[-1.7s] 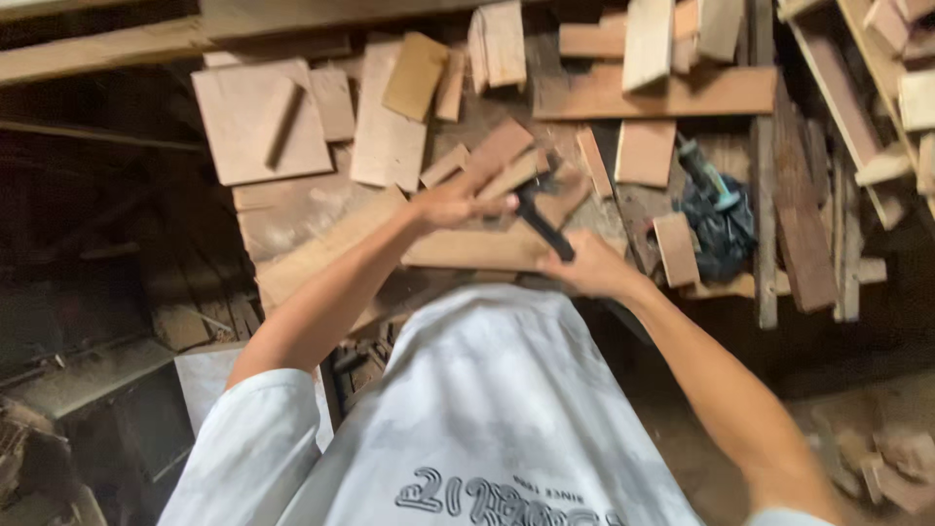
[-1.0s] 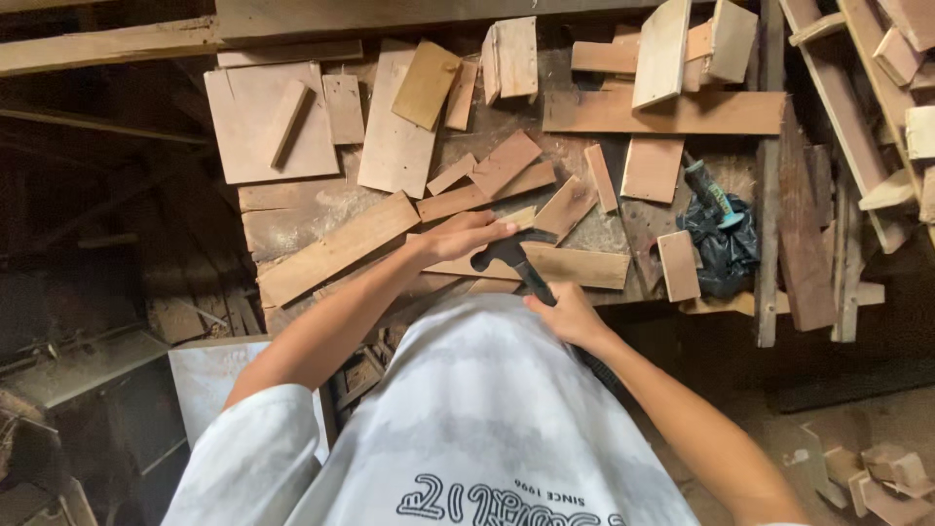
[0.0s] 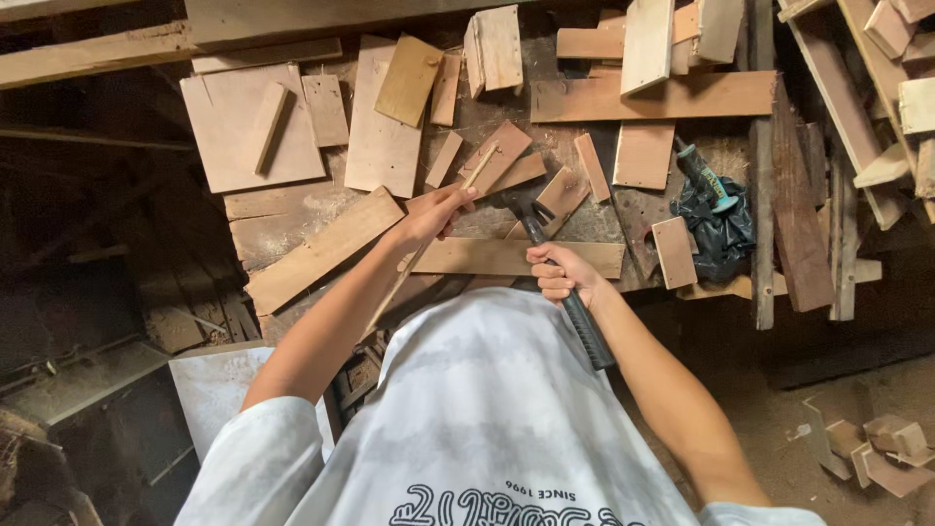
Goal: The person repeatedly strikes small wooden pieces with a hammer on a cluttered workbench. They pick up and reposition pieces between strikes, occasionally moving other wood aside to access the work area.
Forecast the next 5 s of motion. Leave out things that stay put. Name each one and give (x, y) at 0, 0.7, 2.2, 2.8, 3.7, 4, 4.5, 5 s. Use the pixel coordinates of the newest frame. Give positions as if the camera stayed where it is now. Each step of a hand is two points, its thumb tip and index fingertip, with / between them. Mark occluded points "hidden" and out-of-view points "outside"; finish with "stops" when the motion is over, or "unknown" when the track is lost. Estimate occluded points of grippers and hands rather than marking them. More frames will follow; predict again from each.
black claw hammer: (564, 286) (557, 273) (594, 216) (578, 237) (568, 262) (616, 223) (589, 247) (582, 243)
thin pale wooden plank: (430, 238) (423, 243) (430, 241) (441, 230) (452, 240) (422, 265) (434, 258) (430, 240)
left hand: (472, 192)/(469, 214) (467, 188)/(473, 205) (465, 190)/(475, 210) (504, 216)/(482, 198) (486, 239)/(483, 234) (463, 228)/(467, 227) (475, 219)/(483, 218) (483, 232)/(468, 196)
right hand: (534, 249)/(549, 259) (528, 261)/(545, 269) (577, 215)/(582, 216) (585, 249)/(584, 250) (549, 261)/(563, 273) (597, 229)/(607, 245) (573, 251)/(583, 252) (570, 254)/(590, 258)

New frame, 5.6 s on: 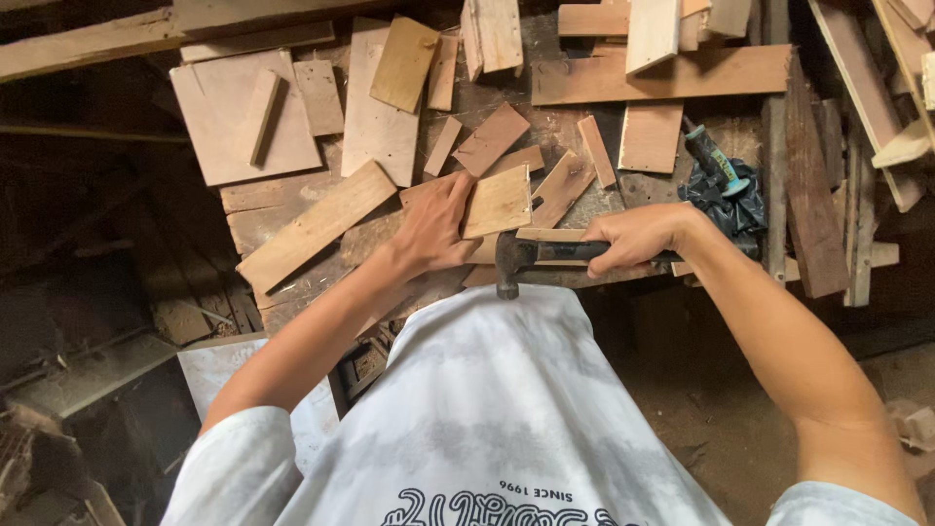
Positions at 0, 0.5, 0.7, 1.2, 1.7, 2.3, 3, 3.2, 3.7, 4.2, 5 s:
black claw hammer: (606, 251) (621, 232) (631, 221) (626, 221) (587, 220) (569, 216) (557, 207) (559, 205) (607, 237) (580, 203) (581, 188)
thin pale wooden plank: (431, 226) (432, 224) (442, 234) (443, 235) (428, 260) (433, 247) (435, 252) (438, 248) (409, 207) (423, 221) (421, 239)
left hand: (479, 240)/(470, 183) (470, 223)/(469, 199) (490, 220)/(476, 225) (482, 223)/(473, 229) (479, 215)/(471, 223) (473, 212)/(465, 221) (480, 217)/(470, 224) (482, 219)/(478, 221) (464, 183)/(452, 175) (469, 209)/(462, 190) (471, 229)/(473, 203)
right hand: (594, 276)/(612, 274) (587, 241)/(605, 229) (594, 221)/(606, 213) (599, 220)/(604, 214) (568, 227)/(583, 222) (553, 204)/(561, 203) (549, 196)/(560, 182) (555, 197)/(566, 186) (591, 236)/(586, 215) (580, 202)/(596, 163) (574, 181)/(582, 164)

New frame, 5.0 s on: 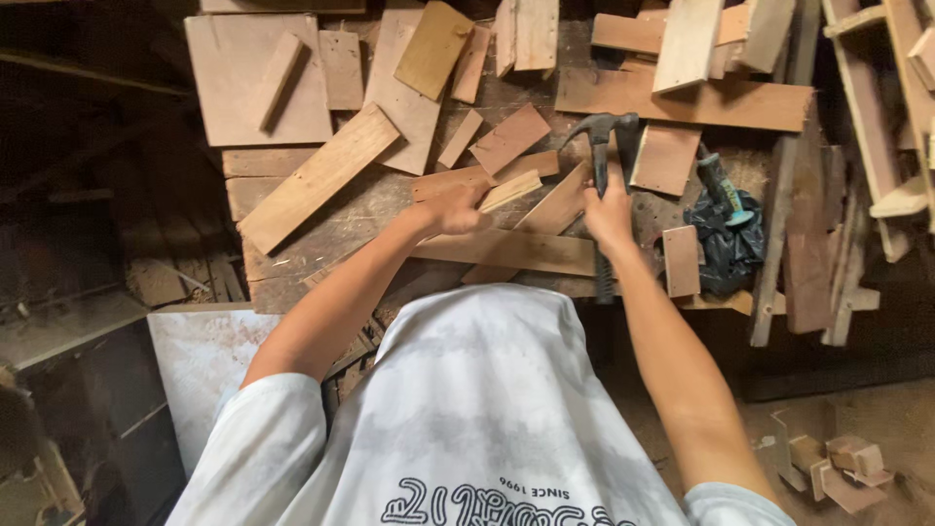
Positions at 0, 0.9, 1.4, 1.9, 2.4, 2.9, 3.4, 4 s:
black claw hammer: (602, 197) (623, 225) (618, 229) (621, 227) (601, 209) stops
thin pale wooden plank: (431, 226) (508, 213) (510, 214) (455, 193) (418, 204) (412, 210) (483, 178) (519, 148)
long tan wooden plank: (508, 248) (508, 248) (508, 248) (508, 248) (508, 248) (509, 259) (485, 202) (507, 208)
left hand: (483, 223)/(487, 199) (556, 229)/(597, 160) (555, 231)/(591, 157) (516, 188)/(525, 170) (488, 169)/(468, 156) (480, 176)/(455, 159) (525, 150)/(508, 126) (509, 181)/(491, 162)
right hand: (588, 190)/(598, 175) (604, 217)/(620, 208) (602, 220)/(614, 209) (608, 216)/(607, 217) (587, 205)/(613, 189) (520, 283)/(507, 237) (484, 205)/(480, 188) (569, 163)/(552, 160)

